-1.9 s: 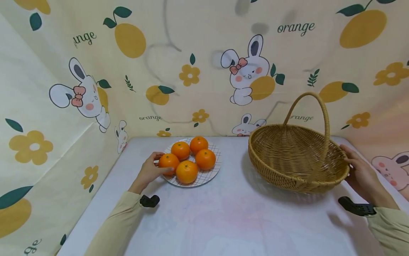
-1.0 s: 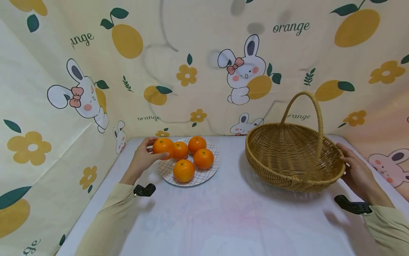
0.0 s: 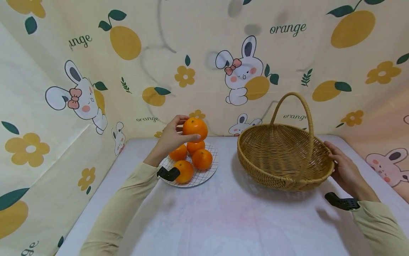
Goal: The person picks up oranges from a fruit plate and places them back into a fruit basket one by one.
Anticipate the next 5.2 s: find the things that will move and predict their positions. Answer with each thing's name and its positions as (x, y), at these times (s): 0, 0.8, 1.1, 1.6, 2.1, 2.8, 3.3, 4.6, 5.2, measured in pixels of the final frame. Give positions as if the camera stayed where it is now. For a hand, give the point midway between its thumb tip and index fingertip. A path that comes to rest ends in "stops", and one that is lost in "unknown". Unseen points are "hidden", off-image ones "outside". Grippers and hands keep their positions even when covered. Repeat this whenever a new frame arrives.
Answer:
orange: (195, 130) (238, 120) (254, 119) (276, 128) (284, 140) (285, 157) (283, 160) (280, 162) (280, 162)
left hand: (199, 127) (242, 116) (258, 116) (280, 124) (288, 137) (289, 155) (288, 157) (289, 133) (269, 125)

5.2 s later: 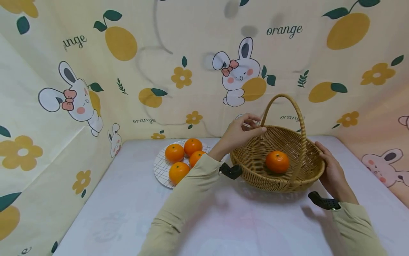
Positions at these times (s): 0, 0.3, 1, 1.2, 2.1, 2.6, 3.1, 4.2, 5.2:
orange: (179, 173) (179, 173) (179, 173) (179, 173) (179, 173) (180, 173) (180, 170) (228, 138) (263, 148)
left hand: (266, 126) (246, 130) (207, 135) (198, 138) (180, 159) (185, 168) (186, 165) (233, 134) (269, 146)

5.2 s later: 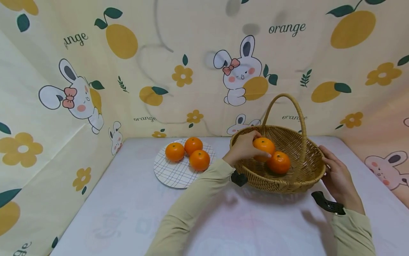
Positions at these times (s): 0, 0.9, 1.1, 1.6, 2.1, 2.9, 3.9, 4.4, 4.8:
orange: (263, 149) (259, 167) stops
orange: (199, 161) (199, 161) (199, 161) (199, 161) (199, 161) (199, 161) (200, 160) (201, 160) (206, 142)
left hand: (270, 146) (265, 165) (264, 167) (265, 167) (271, 158) (237, 132) (202, 154) (204, 154) (210, 137)

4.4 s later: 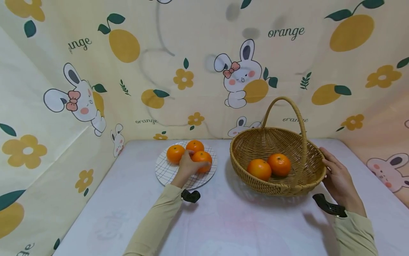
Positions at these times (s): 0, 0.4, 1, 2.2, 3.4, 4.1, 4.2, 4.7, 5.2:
orange: (202, 162) (207, 143) (235, 123) (268, 136) (265, 149) (265, 157) stops
left hand: (205, 156) (211, 139) (240, 118) (272, 132) (271, 145) (269, 147) (269, 147) (271, 143) (270, 129)

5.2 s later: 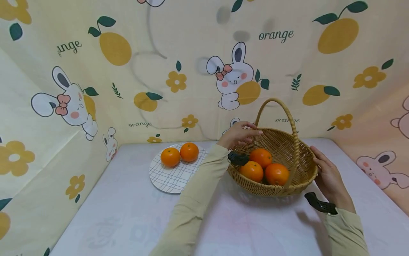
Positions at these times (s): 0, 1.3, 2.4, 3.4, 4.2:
orange: (171, 157) (171, 157) (171, 156) (165, 153) (190, 134)
left hand: (262, 130) (184, 130) (171, 151) (168, 149) (194, 130)

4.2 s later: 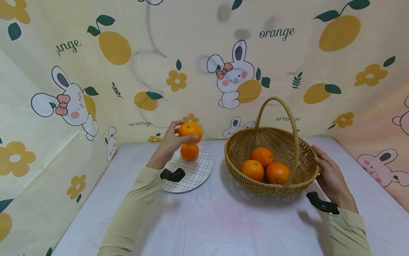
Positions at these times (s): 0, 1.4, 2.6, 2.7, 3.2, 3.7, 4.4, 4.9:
orange: (190, 133) (277, 132) (289, 152) (289, 152) (284, 154) stops
left hand: (194, 129) (281, 129) (294, 149) (295, 149) (288, 151) (285, 150) (283, 137) (262, 124)

